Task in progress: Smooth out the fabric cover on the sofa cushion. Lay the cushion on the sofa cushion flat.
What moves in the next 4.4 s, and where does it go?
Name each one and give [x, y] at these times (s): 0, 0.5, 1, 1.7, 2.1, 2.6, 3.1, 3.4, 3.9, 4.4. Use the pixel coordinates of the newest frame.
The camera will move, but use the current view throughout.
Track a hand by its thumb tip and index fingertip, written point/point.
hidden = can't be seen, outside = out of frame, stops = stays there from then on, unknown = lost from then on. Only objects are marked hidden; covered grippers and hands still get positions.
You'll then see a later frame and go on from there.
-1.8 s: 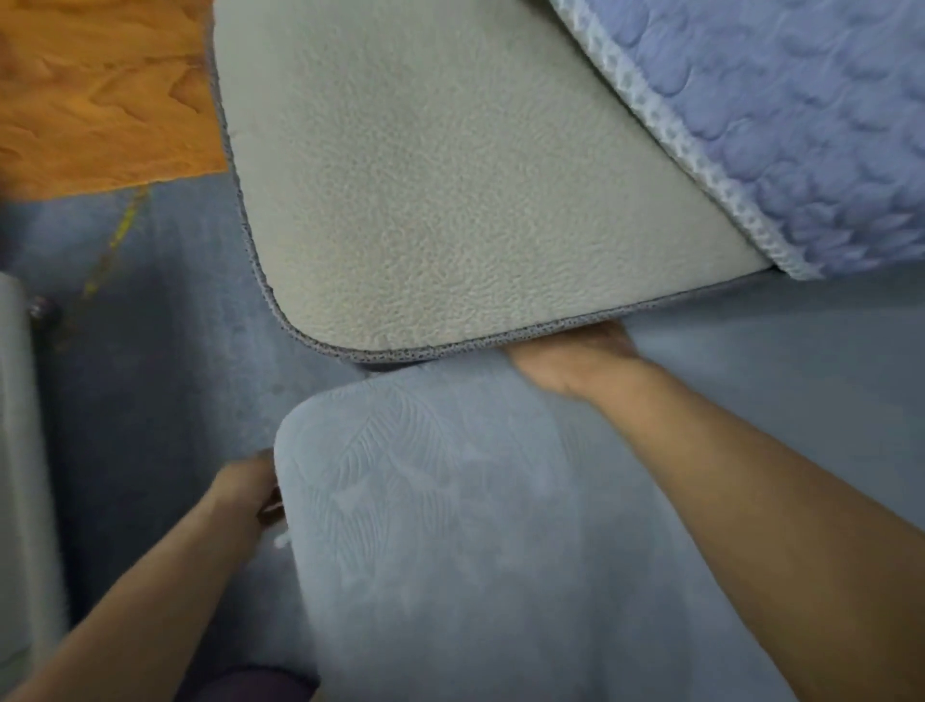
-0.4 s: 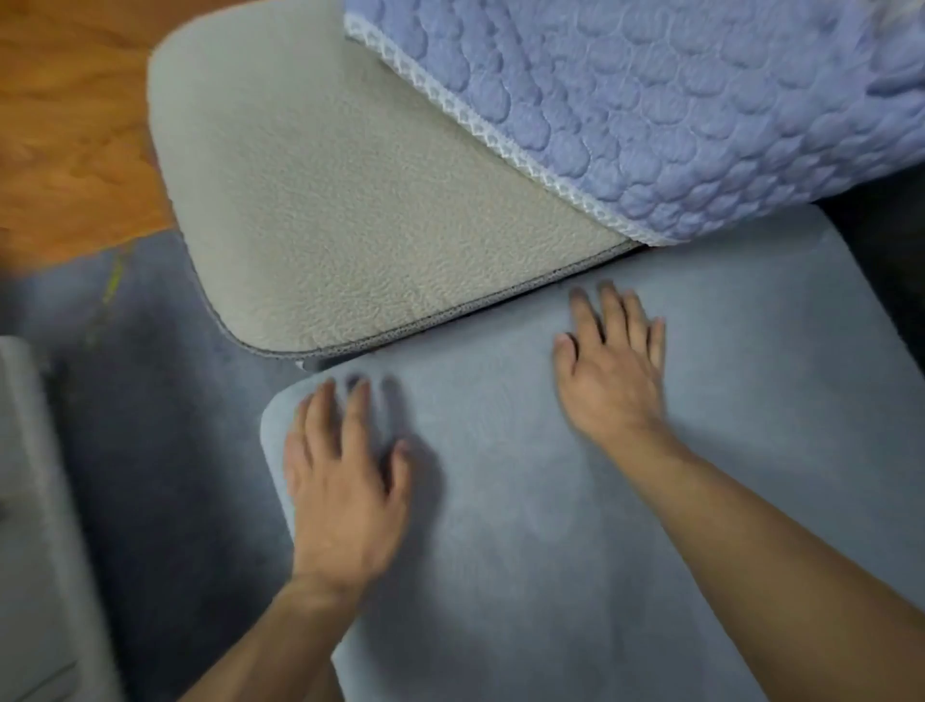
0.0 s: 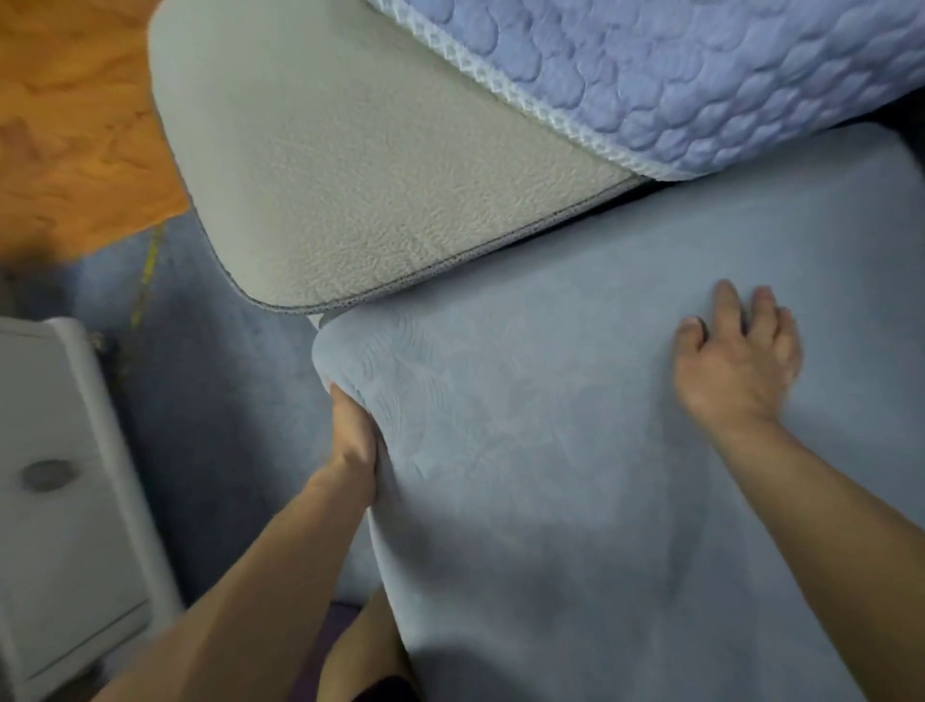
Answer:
long gray seat cushion: [622, 449] [653, 497] stops
left hand: [342, 360]/[394, 367] [507, 470]/[441, 402] outside outside unknown
right hand: [696, 325]/[728, 290] outside/[713, 646] outside outside outside unknown

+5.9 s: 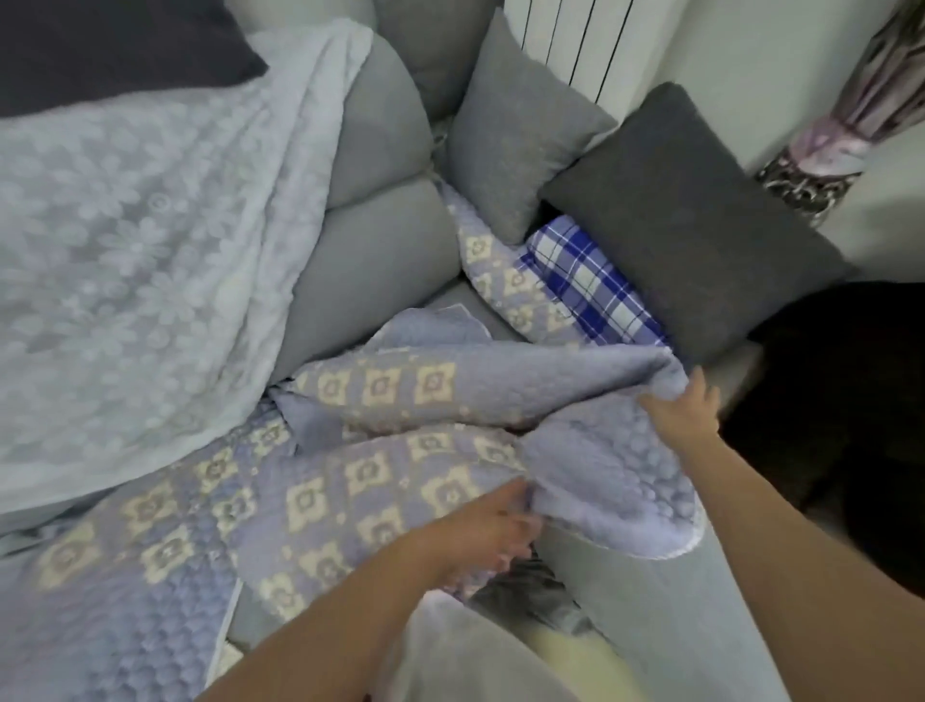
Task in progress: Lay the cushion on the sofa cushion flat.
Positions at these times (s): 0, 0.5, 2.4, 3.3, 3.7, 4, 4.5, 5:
purple quilted cover with lace skirt: [130, 579] [130, 579] [130, 579] [17, 669] [143, 626] [158, 618] [146, 648] outside
purple quilted floral cover: [477, 449] [499, 470] [502, 447] [213, 517] [213, 517] [213, 517] [213, 517] hidden
left hand: [536, 535]/[539, 497] outside [307, 677]/[303, 668] outside outside outside/[92, 668] outside outside
right hand: [634, 390]/[690, 369] [554, 594]/[531, 547] [449, 394]/[448, 369] [259, 616]/[276, 618] [317, 563]/[322, 532] [251, 680]/[240, 631] [282, 653]/[290, 622] outside

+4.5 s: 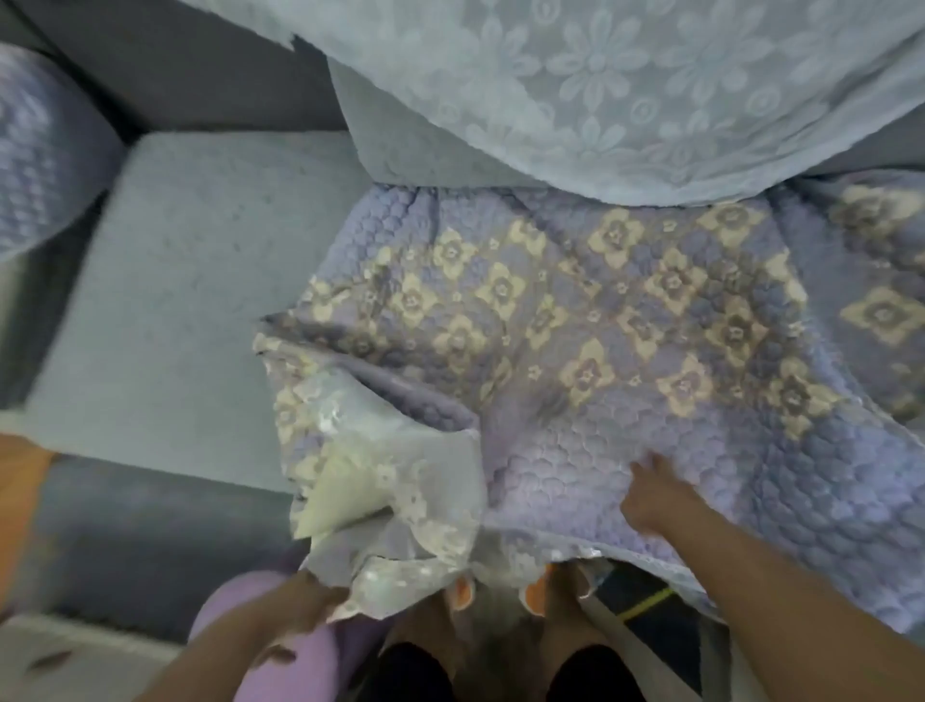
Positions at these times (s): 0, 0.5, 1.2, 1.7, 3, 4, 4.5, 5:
purple quilted cover with lace skirt: [564, 391] [301, 394] [173, 385] [262, 368] [138, 357] outside outside outside
left hand: [340, 624]/[323, 591] [282, 408]/[301, 423] [267, 516]/[297, 491] [299, 584]/[302, 579] [214, 443]/[212, 451] [112, 396]/[154, 426] outside outside
right hand: [627, 493]/[636, 464] [389, 429]/[404, 414] [270, 349]/[271, 331] [319, 370]/[294, 349] [273, 418]/[279, 424] [60, 421]/[47, 420] [60, 301]/[79, 316] [0, 302]/[22, 295]

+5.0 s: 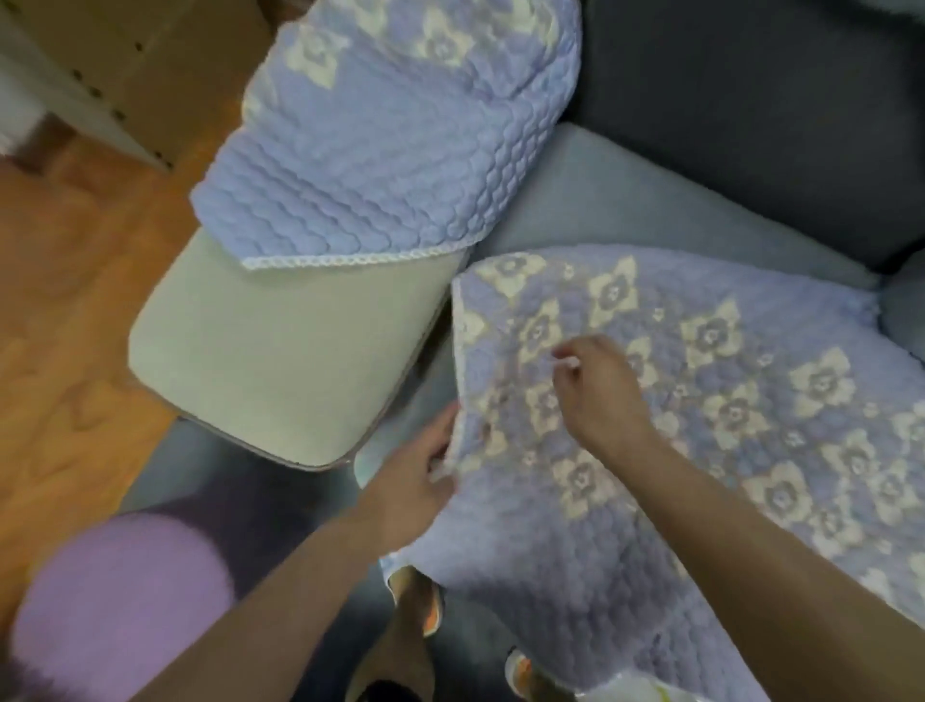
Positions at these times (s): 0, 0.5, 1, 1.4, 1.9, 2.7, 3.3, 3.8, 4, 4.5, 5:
purple quilted cover with lace skirt: [679, 434] [628, 455] [549, 448] [565, 429] outside stops
light gray rectangular cushion: [905, 304] [905, 304] [905, 304] [905, 304] [905, 304] [919, 370] outside outside outside outside hidden
left hand: [462, 478]/[470, 401] [388, 517]/[395, 485] [298, 498]/[294, 520] [297, 490]/[304, 498] [461, 474]/[460, 473] outside/[920, 258] outside outside unknown
right hand: [558, 358]/[556, 346] [578, 362]/[590, 318] [465, 352]/[494, 287] [494, 313]/[501, 305] [625, 406]/[617, 362] outside outside unknown

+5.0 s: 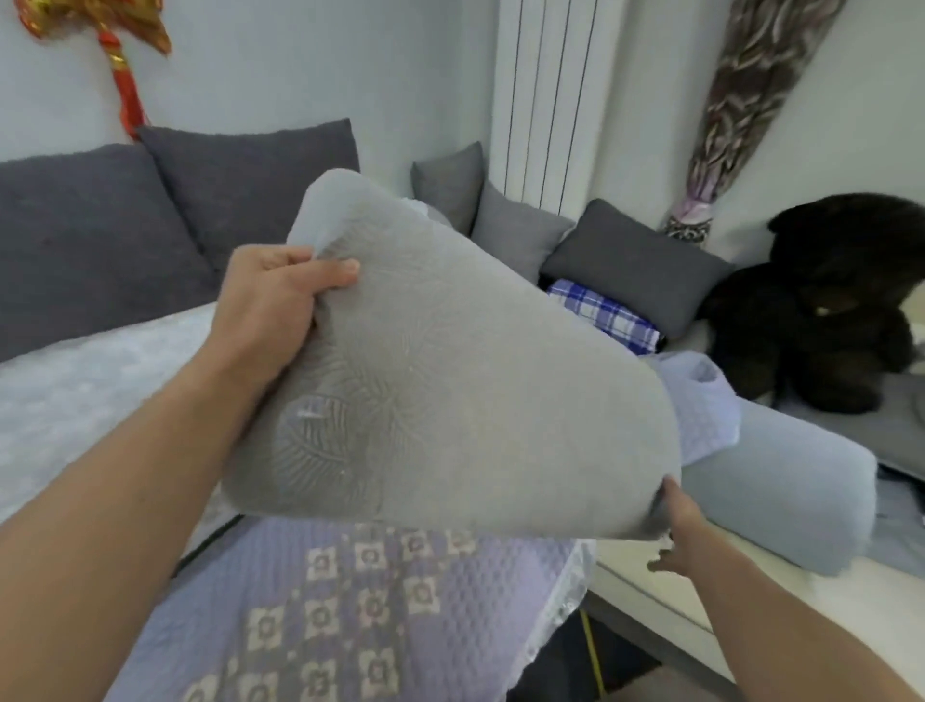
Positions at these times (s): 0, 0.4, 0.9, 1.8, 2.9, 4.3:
purple quilted cover with lace skirt: [347, 608] [347, 608] [347, 608] [347, 608] [380, 613] [367, 613]
light gray rectangular cushion: [455, 384] [847, 274] [878, 294] hidden hidden hidden
left hand: [368, 264]/[343, 293] [730, 231]/[711, 253] [679, 413]/[682, 405] outside outside [512, 565]/[508, 550]
right hand: [661, 471]/[668, 500] [924, 398]/[882, 402] [857, 395]/[884, 388] [516, 571]/[523, 587] [545, 515]/[564, 498] [526, 532]/[532, 551]

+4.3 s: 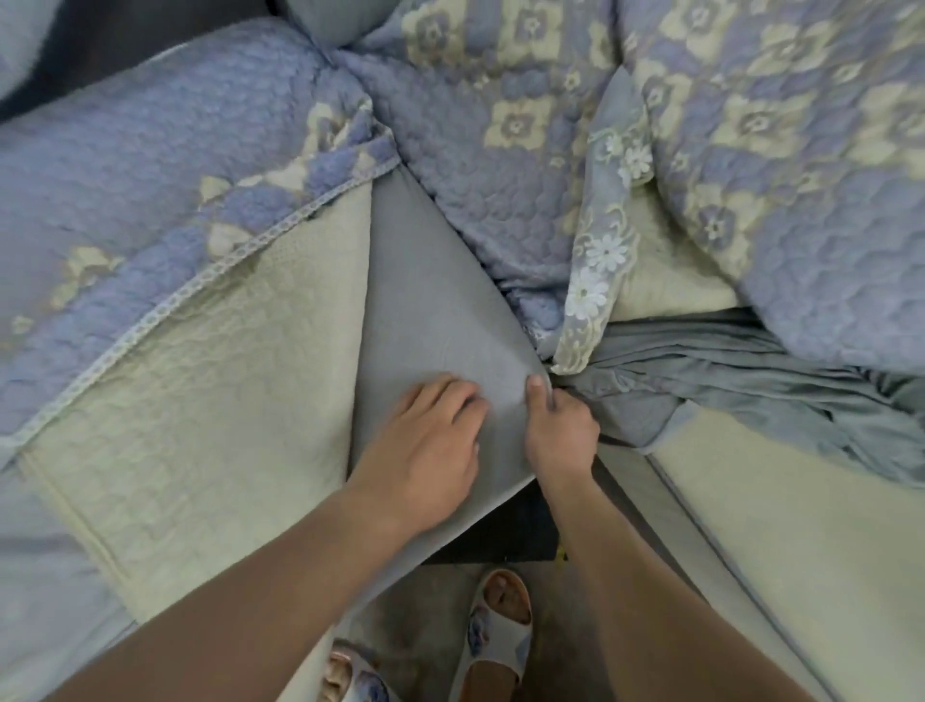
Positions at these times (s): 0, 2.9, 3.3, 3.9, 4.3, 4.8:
purple quilted cover with lace skirt: [159, 318] [159, 318] [159, 318] outside [143, 442] [58, 486]
long gray seat cushion: [434, 347] hidden [435, 385] stops

